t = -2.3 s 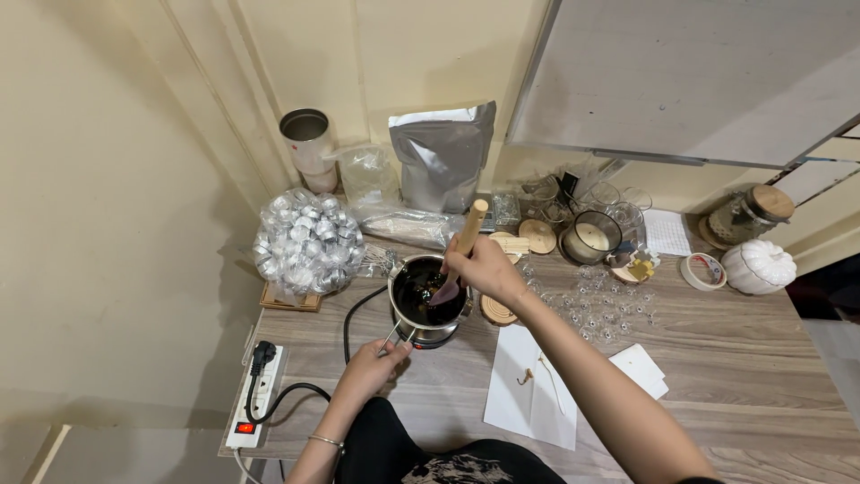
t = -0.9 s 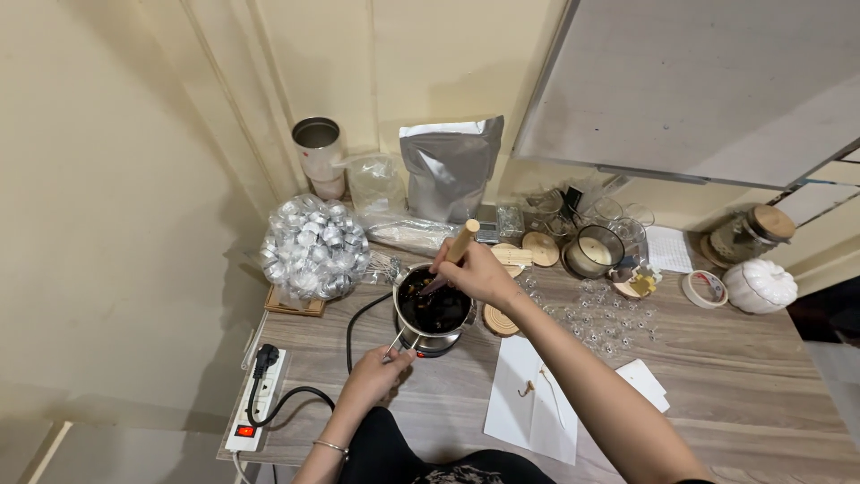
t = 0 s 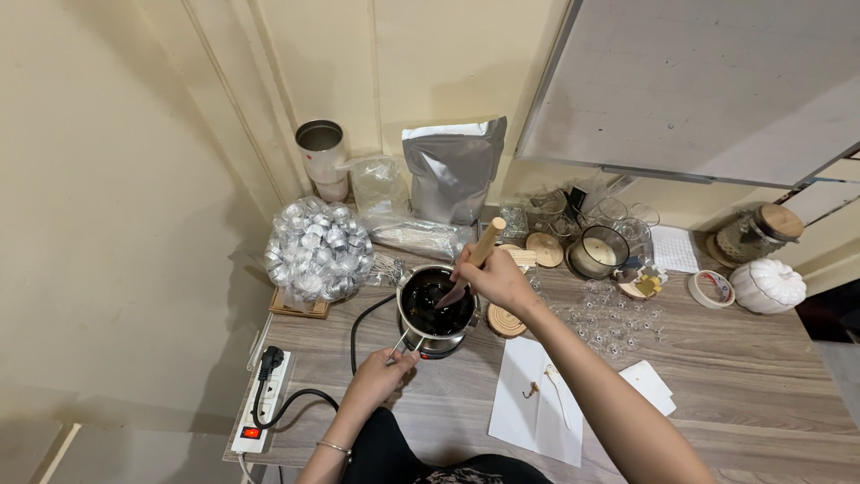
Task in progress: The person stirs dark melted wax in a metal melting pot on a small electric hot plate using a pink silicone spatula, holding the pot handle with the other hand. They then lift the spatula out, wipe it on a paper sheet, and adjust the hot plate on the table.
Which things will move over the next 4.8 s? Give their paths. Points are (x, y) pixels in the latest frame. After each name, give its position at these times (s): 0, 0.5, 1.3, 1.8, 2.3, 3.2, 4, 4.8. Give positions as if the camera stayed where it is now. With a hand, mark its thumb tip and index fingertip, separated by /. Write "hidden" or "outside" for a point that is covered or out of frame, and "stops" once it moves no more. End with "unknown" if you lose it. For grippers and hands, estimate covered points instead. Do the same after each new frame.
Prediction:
right hand: (460, 268)/(460, 274) (444, 264)/(442, 268) (453, 265)/(449, 268) (470, 276)/(467, 280) (449, 257)/(451, 261) (458, 269)/(456, 273) (471, 263)/(468, 269) (469, 266)/(466, 272)

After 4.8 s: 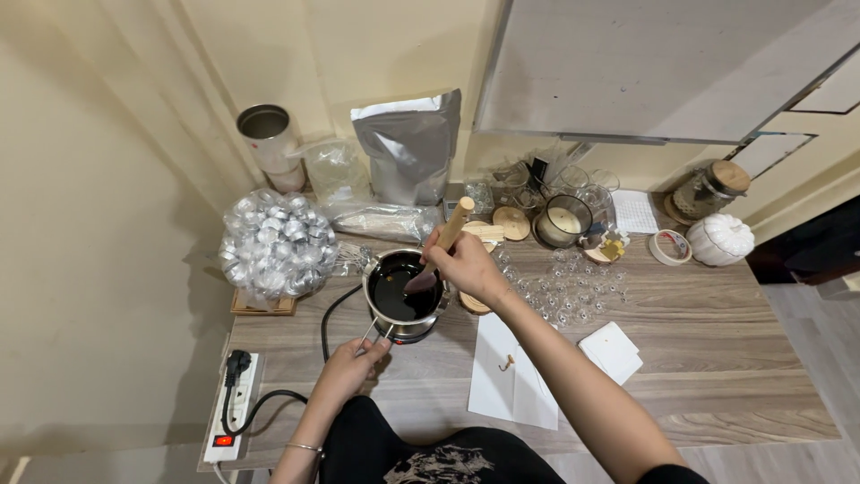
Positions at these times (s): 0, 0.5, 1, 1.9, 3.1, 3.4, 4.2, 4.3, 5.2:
pink silicone spatula with wooden handle: (441, 247) (414, 245) (416, 260) (414, 254) (425, 245) (429, 246) (435, 235) (436, 233) (428, 262)
right hand: (430, 250)/(429, 256) (407, 252)/(404, 256) (407, 265)/(406, 271) (405, 256)/(402, 261) (414, 247)/(416, 256) (419, 247)/(418, 257) (425, 237)/(422, 243) (426, 236)/(421, 240) (421, 264)/(420, 274)

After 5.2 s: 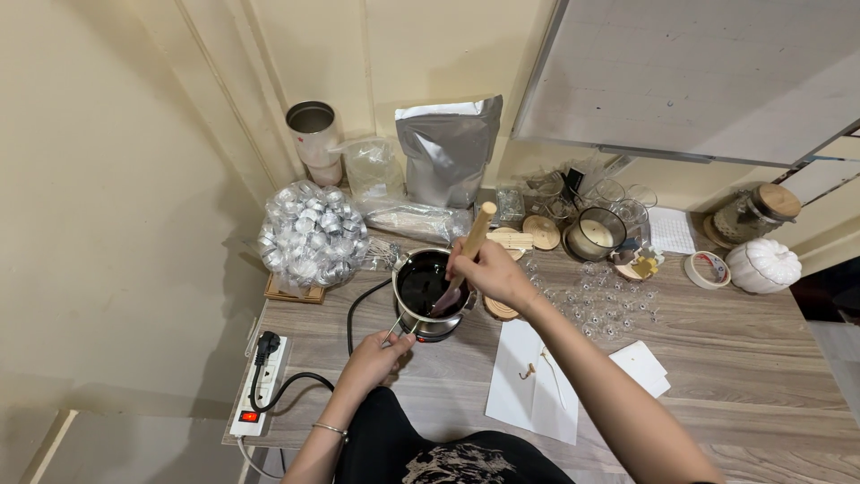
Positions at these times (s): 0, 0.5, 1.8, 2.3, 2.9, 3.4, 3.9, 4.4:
pink silicone spatula with wooden handle: (464, 259) (464, 237) (461, 239) (470, 250) (461, 244) (464, 248) (470, 255) (453, 244)
right hand: (456, 261)/(454, 270) (455, 239)/(452, 243) (452, 244)/(446, 247) (459, 255)/(457, 264) (450, 248)/(447, 253) (454, 250)/(452, 256) (460, 258)/(458, 267) (443, 247)/(440, 252)

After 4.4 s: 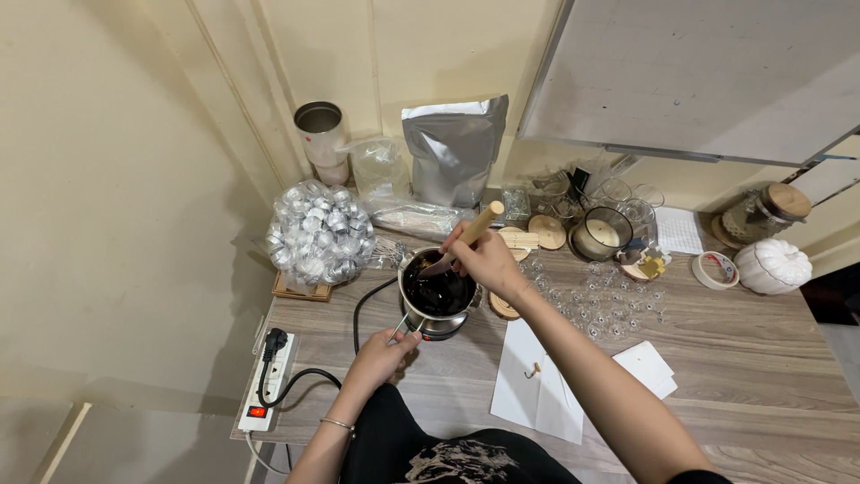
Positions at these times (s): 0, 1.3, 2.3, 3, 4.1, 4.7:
right hand: (452, 244)/(449, 249) (458, 257)/(457, 264) (448, 261)/(445, 267) (449, 249)/(449, 255) stops

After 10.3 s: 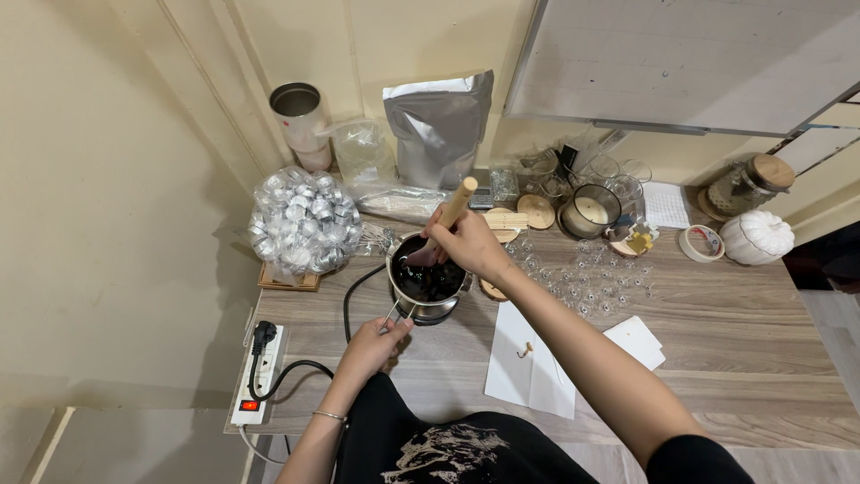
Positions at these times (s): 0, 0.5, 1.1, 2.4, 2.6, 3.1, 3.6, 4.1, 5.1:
pink silicone spatula with wooden handle: (443, 226) (448, 226) (455, 230) (480, 245) (466, 243) (464, 240) (461, 239) (449, 243) (495, 227)
right hand: (431, 227)/(433, 233) (437, 233)/(441, 234) (444, 235)/(446, 238) (470, 245)/(469, 250) (456, 245)/(454, 246) (452, 245)/(452, 249) (448, 244)/(451, 250) (439, 246)/(438, 250) (481, 228)/(479, 233)

